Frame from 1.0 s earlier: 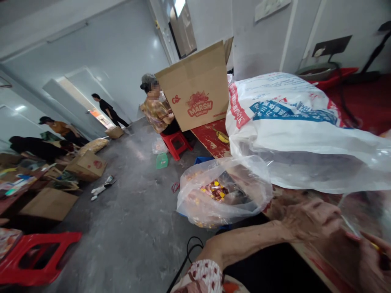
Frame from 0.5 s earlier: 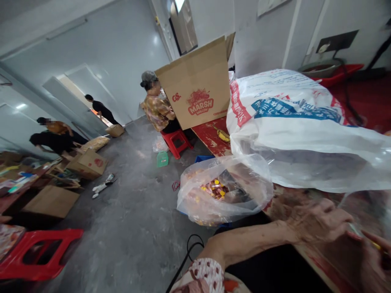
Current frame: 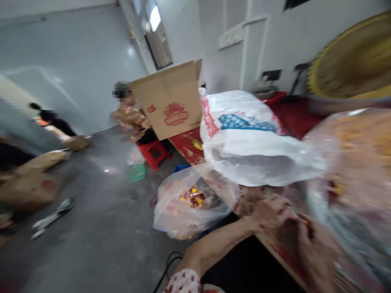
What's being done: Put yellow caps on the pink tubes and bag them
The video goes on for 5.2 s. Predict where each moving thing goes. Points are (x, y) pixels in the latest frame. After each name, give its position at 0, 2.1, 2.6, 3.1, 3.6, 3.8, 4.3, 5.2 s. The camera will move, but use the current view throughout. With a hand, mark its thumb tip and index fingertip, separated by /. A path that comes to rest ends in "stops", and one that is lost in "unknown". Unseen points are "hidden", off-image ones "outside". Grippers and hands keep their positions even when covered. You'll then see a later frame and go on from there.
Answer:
pink tube with yellow cap: (307, 224) hidden hidden (306, 217) (309, 222) (307, 220) (311, 223) (283, 193)
right hand: (299, 220)/(293, 213) (312, 217)/(310, 219) (312, 217)/(303, 210) (307, 217)/(297, 208) (309, 218)/(298, 212) (307, 219)/(299, 212) (309, 219)/(301, 212) (286, 193)/(278, 188)

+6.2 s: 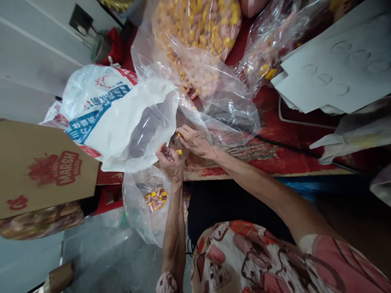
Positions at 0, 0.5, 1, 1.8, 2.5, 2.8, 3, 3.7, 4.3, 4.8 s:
pink tube with yellow cap: (177, 152) hidden hidden (180, 144) (175, 149) (177, 149) (177, 149) (176, 151) (177, 150) (179, 148)
left hand: (171, 148)/(166, 144) (173, 146)/(170, 143) (174, 144)/(169, 148) (179, 143)/(175, 145) (172, 143)/(170, 146) (172, 142)/(170, 146) (178, 141)/(173, 142) (174, 144)/(168, 143) (171, 147)/(167, 150) (173, 154)/(168, 155)
right hand: (180, 134)/(176, 134) (184, 135)/(180, 136) (182, 136)/(179, 137) (182, 134)/(182, 135) (181, 133)/(181, 135) (180, 134)/(179, 134) (180, 134)/(180, 134) (180, 134)/(181, 135) (184, 131)/(181, 131) (184, 163)/(179, 164)

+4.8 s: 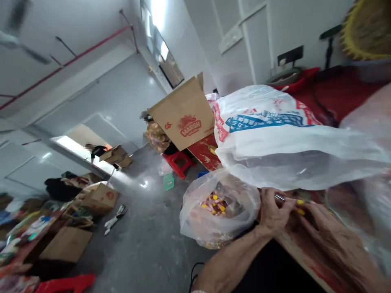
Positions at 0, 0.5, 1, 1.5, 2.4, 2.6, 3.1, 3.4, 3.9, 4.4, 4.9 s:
pink tube with yellow cap: hidden hidden (336, 208) (338, 207) (339, 205) (340, 206) (341, 205) (342, 206) (342, 206) (347, 207) (348, 202)
pink tube with yellow cap: (297, 202) (301, 202) (301, 197) (301, 197) (301, 197) (302, 198) (300, 196) (301, 197) (302, 196) (299, 195) (291, 191)
pink tube with yellow cap: (298, 211) (299, 209) (353, 243) (324, 225) (319, 223) (318, 223) (307, 215) (315, 223) (312, 224) (308, 222) (282, 209)
left hand: (294, 202)/(284, 196) (291, 196)/(290, 202) (349, 231)/(336, 231) (328, 220)/(309, 210) (324, 220)/(319, 214) (320, 213)/(315, 207) (306, 203)/(300, 200) (316, 211)/(308, 205) (316, 213)/(316, 208) (306, 206)/(300, 204) (295, 197)/(291, 188)

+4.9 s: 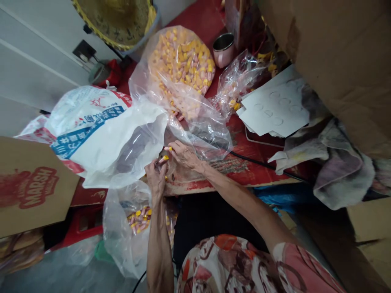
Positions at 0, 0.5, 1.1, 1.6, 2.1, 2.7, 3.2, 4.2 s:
pink tube with yellow cap: (168, 149) (170, 148) (172, 148) (172, 148) hidden hidden hidden (174, 143)
pink tube with yellow cap: (166, 177) (166, 176) (174, 172) (175, 176) (174, 175) (174, 171) (175, 171) (178, 170)
left hand: (163, 164)/(158, 160) (163, 160)/(158, 157) (169, 158)/(168, 156) (168, 159)/(169, 158) (172, 158)/(170, 154) (170, 154)/(167, 151) (175, 156)/(175, 152) (178, 153)/(177, 150)
right hand: (170, 148)/(168, 150) (170, 151)/(167, 151) (172, 148)/(171, 148) (173, 149)/(172, 149) (171, 148)/(172, 149) (174, 149)/(173, 148) (174, 147)/(174, 145) (177, 143)/(172, 139)

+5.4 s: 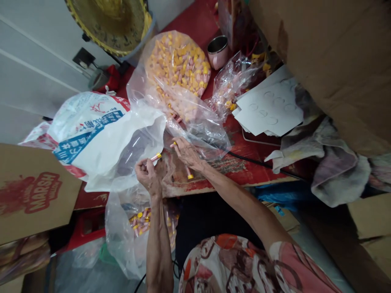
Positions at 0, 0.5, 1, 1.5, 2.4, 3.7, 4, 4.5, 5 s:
pink tube with yellow cap: (156, 157) (182, 182) (174, 161) (176, 161) (179, 160) hidden hidden hidden (178, 158)
pink tube with yellow cap: (189, 173) (189, 173) (179, 170) (180, 169) (182, 168) (183, 165) (183, 165) stops
left hand: (152, 159)/(152, 161) (179, 166)/(176, 161) (175, 162)/(170, 159) (174, 157)/(173, 156) (178, 157)/(178, 158) (180, 155)/(179, 156) (182, 155)/(182, 155) unknown

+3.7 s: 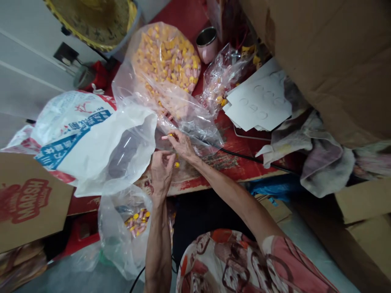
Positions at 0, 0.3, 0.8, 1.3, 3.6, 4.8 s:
pink tube with yellow cap: (167, 137) (167, 136) (169, 137) (166, 136) hidden (175, 167)
pink tube with yellow cap: hidden hidden hidden (171, 157) (173, 167) (171, 171)
pink tube with yellow cap: (175, 164) (175, 164) (174, 163) (173, 162) (175, 166) (170, 178)

